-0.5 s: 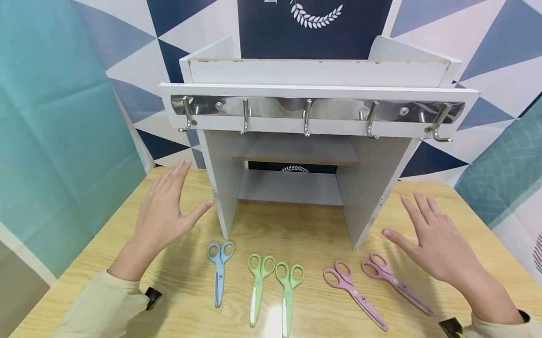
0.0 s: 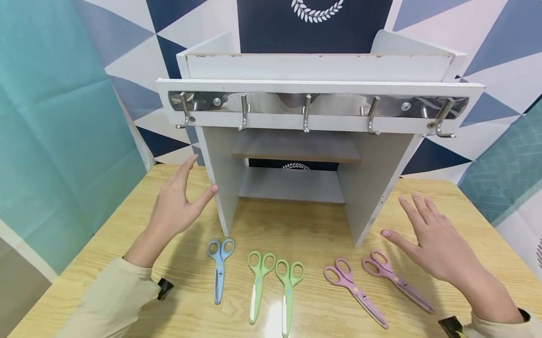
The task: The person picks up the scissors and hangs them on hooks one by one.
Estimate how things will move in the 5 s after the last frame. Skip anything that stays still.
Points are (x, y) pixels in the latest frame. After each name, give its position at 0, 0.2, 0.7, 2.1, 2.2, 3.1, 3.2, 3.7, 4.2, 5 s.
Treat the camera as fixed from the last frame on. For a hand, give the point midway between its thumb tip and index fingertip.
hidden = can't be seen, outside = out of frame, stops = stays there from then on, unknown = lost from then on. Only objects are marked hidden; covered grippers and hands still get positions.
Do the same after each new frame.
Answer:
left hand: (215, 170) (216, 168) (222, 166) (228, 169) stops
right hand: (404, 215) (403, 216) (402, 219) (399, 246) (400, 250) (404, 278) (404, 280) (410, 286) (413, 289) (414, 291)

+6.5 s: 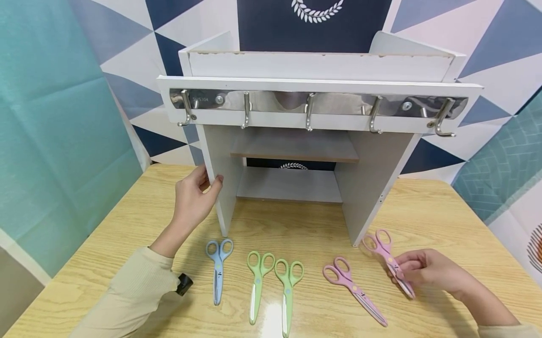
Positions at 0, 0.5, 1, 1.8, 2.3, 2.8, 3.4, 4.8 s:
pink scissors: hidden hidden hidden (401, 234) (406, 229) (409, 222) (412, 216) (421, 207)

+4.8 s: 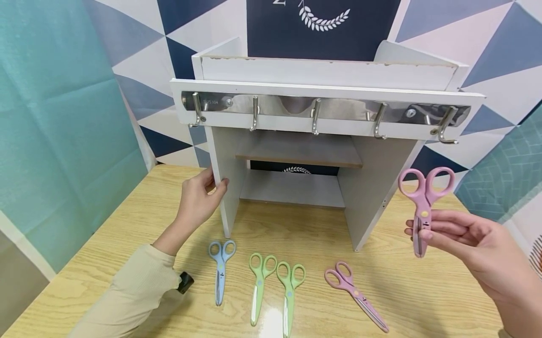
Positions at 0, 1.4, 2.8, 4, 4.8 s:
pink scissors: (423, 212) (436, 184) (432, 180) (424, 180) (420, 177)
right hand: (432, 228) (442, 201) (442, 195) (430, 194) (402, 222)

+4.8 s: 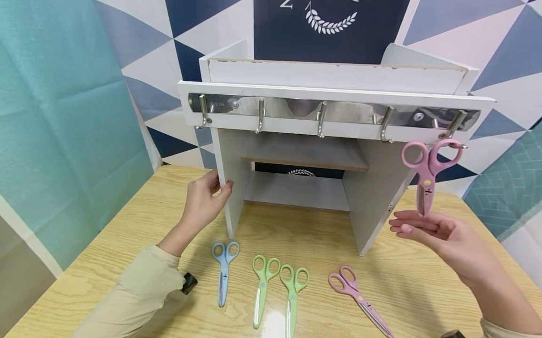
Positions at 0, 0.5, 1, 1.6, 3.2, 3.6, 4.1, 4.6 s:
pink scissors: (359, 299) (359, 299) (359, 299) (359, 299) (359, 296) (357, 286) stops
right hand: (409, 227) (391, 243) (380, 252) (370, 274) (376, 305) (373, 294) stops

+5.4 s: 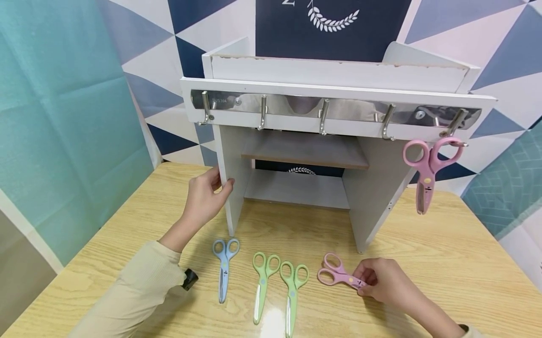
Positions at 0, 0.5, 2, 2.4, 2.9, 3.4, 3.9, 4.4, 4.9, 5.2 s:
pink scissors: (350, 280) (349, 275) (343, 254) (343, 250) (344, 246) (342, 240) (343, 233) (346, 230) (350, 226) (354, 223)
right hand: (366, 289) (366, 286) (355, 265) (355, 261) (354, 257) (353, 252) (354, 247) (357, 244) (361, 240) (366, 237)

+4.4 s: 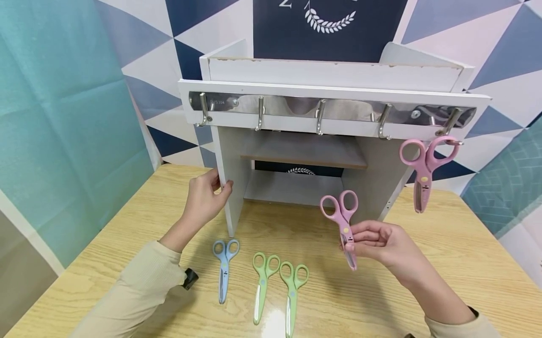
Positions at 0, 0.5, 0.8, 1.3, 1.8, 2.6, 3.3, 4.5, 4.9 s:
pink scissors: (345, 229) (349, 226) (353, 222) (359, 215) (367, 210) (378, 201) (382, 189) (371, 177) (367, 174)
right hand: (356, 243) (360, 240) (364, 236) (371, 230) (378, 224) (391, 216) (397, 203) (381, 198) (372, 207)

